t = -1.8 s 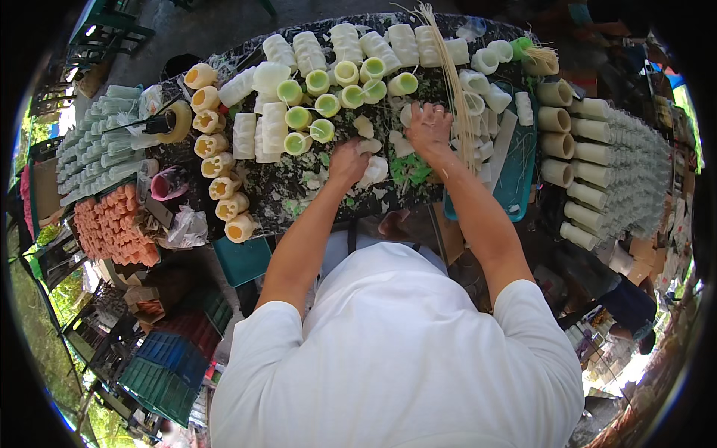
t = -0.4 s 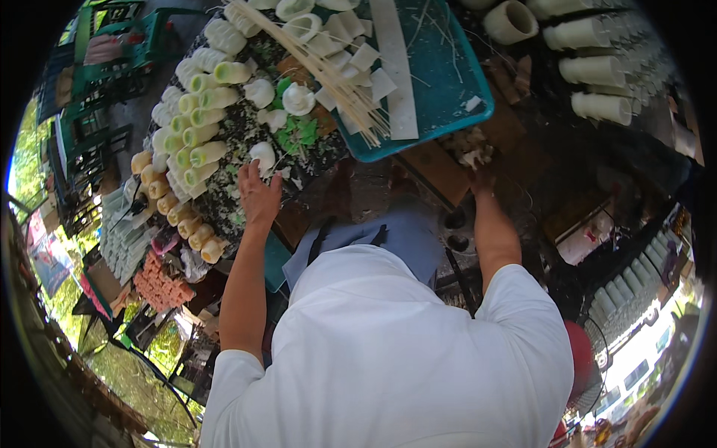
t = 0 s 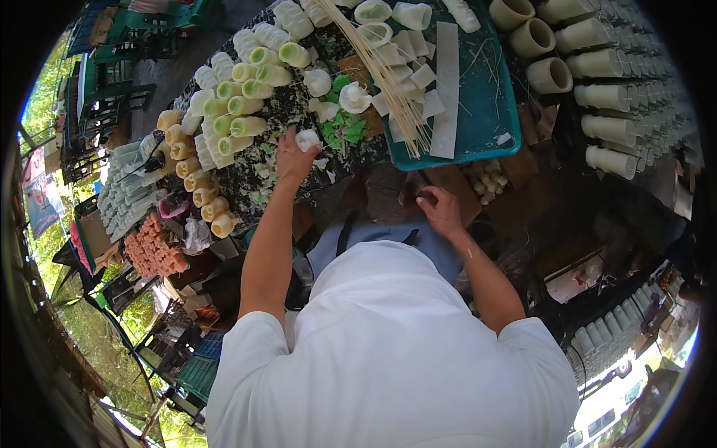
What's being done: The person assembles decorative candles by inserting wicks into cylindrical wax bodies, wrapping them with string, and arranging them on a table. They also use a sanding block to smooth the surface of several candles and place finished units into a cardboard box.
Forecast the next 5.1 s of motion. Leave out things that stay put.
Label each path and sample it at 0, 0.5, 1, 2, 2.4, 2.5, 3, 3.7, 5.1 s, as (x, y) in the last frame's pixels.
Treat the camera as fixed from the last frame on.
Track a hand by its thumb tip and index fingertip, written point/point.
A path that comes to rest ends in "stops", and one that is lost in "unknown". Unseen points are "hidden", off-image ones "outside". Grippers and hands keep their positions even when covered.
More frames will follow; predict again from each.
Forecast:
white flower-shaped candle: (307, 140) (299, 148) (293, 131) (306, 171) (350, 184) (381, 193) (432, 212) (439, 190) (443, 175)
white flower-shaped candle: (355, 97) (350, 106) (343, 116) (319, 137) (375, 146) (405, 155) (449, 188) (446, 169) hidden
white flower-shaped candle: (317, 82) (317, 82) (317, 82) (336, 86) (417, 148) (447, 168) (480, 215) (470, 195) hidden
left hand: (316, 148)/(291, 127) (291, 139)/(300, 137) (282, 123)/(297, 120) (297, 135)/(311, 121) (349, 139)/(374, 131) (389, 147)/(407, 143) (451, 170)/(461, 183) (449, 167)/(450, 177) (446, 158)/(446, 166)
right hand: (422, 199)/(426, 190) (357, 98)/(349, 82) (331, 134)/(334, 101) (328, 89)/(334, 77) (419, 158)/(420, 133) (449, 177)/(451, 155) (482, 229)/(484, 201) (468, 201)/(472, 191) (476, 157)/(481, 155)

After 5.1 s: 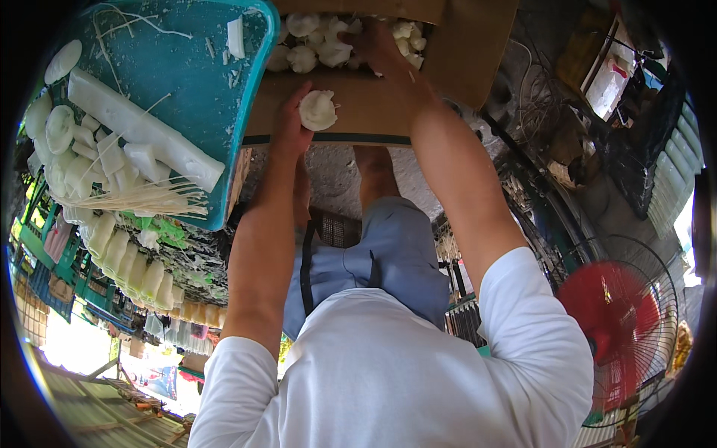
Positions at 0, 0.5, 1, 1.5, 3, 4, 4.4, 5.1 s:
white flower-shaped candle: (318, 110) (329, 71) (353, 25) hidden hidden hidden hidden hidden
small white wax figure: (148, 239) (148, 239) (148, 239) (148, 239) (148, 239) (252, 218) hidden hidden
left hand: (302, 85)/(319, 87) (314, 70)/(309, 51) (345, 6)/(325, 3) (323, 110)/(313, 99) (259, 273)/(248, 262) (234, 262)/(213, 268) (230, 259)/(212, 257) (229, 269)/(218, 265)
right hand: (341, 36)/(350, 25) outside outside (302, 28)/(309, 9) (313, 217)/(306, 194) (267, 216)/(268, 191) (407, 80)/(415, 74) (163, 88)/(149, 79)

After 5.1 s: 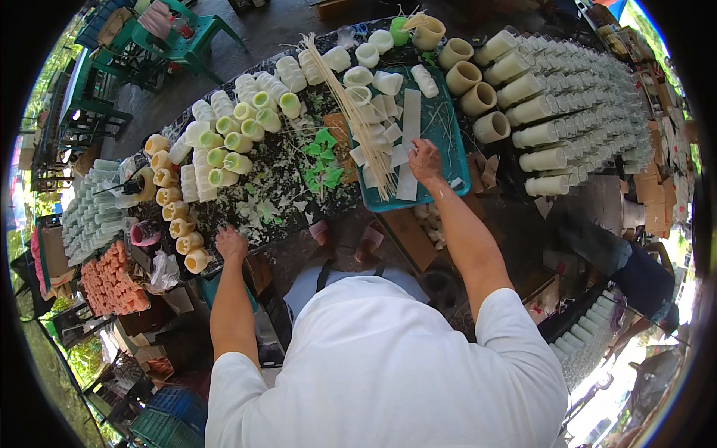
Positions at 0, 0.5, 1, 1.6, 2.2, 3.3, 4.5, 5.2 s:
pile of green wax scraps: (322, 160) (322, 160) (322, 160) (322, 160) (325, 176) (321, 175) (302, 177) (302, 177)
left hand: (240, 239)/(232, 227) (245, 240)/(239, 230) (253, 238)/(234, 230) (257, 238)/(237, 227) (271, 228)/(252, 216) (333, 177)/(321, 163) (297, 196)/(292, 183) (375, 168)/(372, 167)
right hand: (412, 152)/(414, 142) (410, 152)/(414, 142) (285, 219)/(275, 206) (270, 212)/(259, 202) (346, 173)/(335, 156) (315, 145)/(328, 142) (320, 164)/(325, 156) (462, 187)/(461, 185)

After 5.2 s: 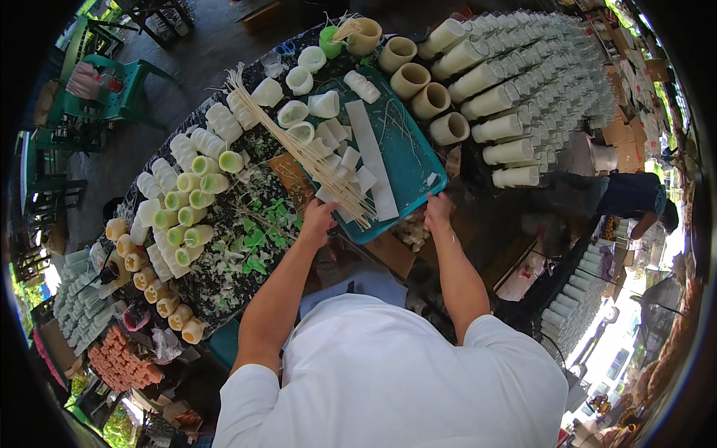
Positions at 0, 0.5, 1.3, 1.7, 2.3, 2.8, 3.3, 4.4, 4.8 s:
bundle of long wicks: (300, 151) (300, 151) (300, 151) (300, 151) (300, 151) (300, 151) (300, 151) (301, 143) (320, 141)
white ribbed cylindrical candle: (362, 86) (362, 86) (335, 175) (272, 290) (261, 297) (258, 297) (246, 306) (256, 308) (259, 309)
left hand: (336, 200)/(333, 197) (343, 196)/(338, 194) (326, 262)/(301, 234) (251, 266)/(264, 261) (237, 275)/(262, 267) (234, 287)/(249, 284) (226, 295)/(238, 293) (235, 295)/(250, 293) (238, 298)/(253, 296)
right hand: (428, 190)/(427, 188) (395, 139)/(404, 128) (342, 204)/(334, 160) (293, 315)/(283, 279) (286, 314)/(275, 302) (337, 254)/(336, 248) (301, 243)/(300, 237) (315, 160)/(316, 152) (311, 144)/(311, 144)

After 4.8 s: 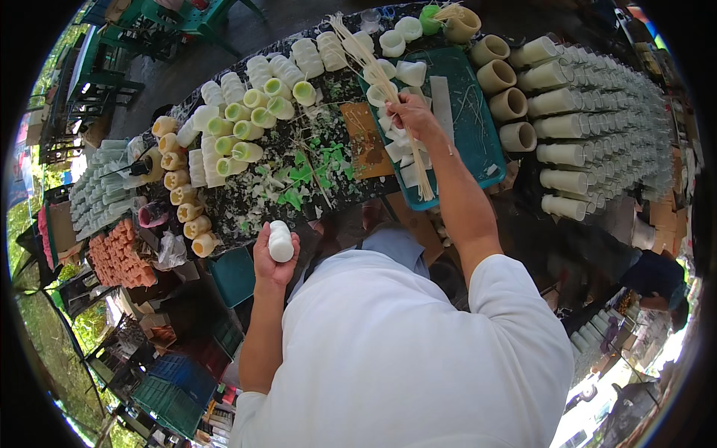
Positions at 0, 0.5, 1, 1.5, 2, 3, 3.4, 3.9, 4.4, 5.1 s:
bundle of long wicks: (394, 103) (455, 90) (431, 78) stops
white ribbed cylindrical candle: (280, 241) (287, 243) (280, 241) (243, 236) (272, 222) (219, 227) (218, 223) (239, 236) (261, 219) (343, 157)
left hand: (263, 224)/(278, 226) (271, 224)/(285, 226) (264, 229)/(278, 229) (267, 240)/(229, 220) (282, 232)/(262, 207) (229, 234)/(220, 214) (226, 230)/(216, 210) (233, 224)/(235, 218) (252, 204)/(260, 208) (341, 142)/(346, 145)
right hand: (384, 104)/(384, 104) (456, 105)/(456, 102) (427, 142)/(431, 128) (327, 219)/(327, 206) (292, 232)/(270, 217) (223, 234)/(215, 226) (220, 229)/(214, 220) (239, 224)/(248, 222) (292, 198)/(305, 181) (460, 140)/(470, 132)

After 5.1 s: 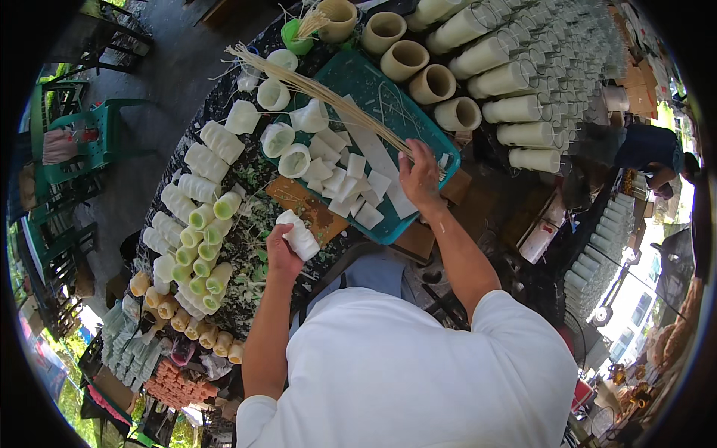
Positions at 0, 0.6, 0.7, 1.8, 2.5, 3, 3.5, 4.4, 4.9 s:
white ribbed cylindrical candle: (298, 235) (292, 232) (288, 250) (319, 210) (294, 246) (260, 232) (234, 266) (238, 342) (247, 379)
thin metal rod: hidden hidden hidden hidden hidden (325, 274) (276, 320) (290, 343) (290, 323)
left hand: (288, 225)/(294, 219) (279, 222)/(285, 214) (275, 240)/(280, 232) (309, 201)/(314, 195) (278, 237)/(290, 229) (234, 224)/(250, 219) (205, 265)/(219, 251) (225, 340)/(198, 319) (272, 379)/(216, 372)
right hand: (401, 156)/(408, 141) (391, 141)/(406, 136) (381, 152)/(396, 147) (350, 93)/(349, 82) (357, 62)/(354, 63) (369, 304)/(352, 288) (337, 352)/(318, 339) (317, 355)/(294, 349) (320, 345)/(309, 344)

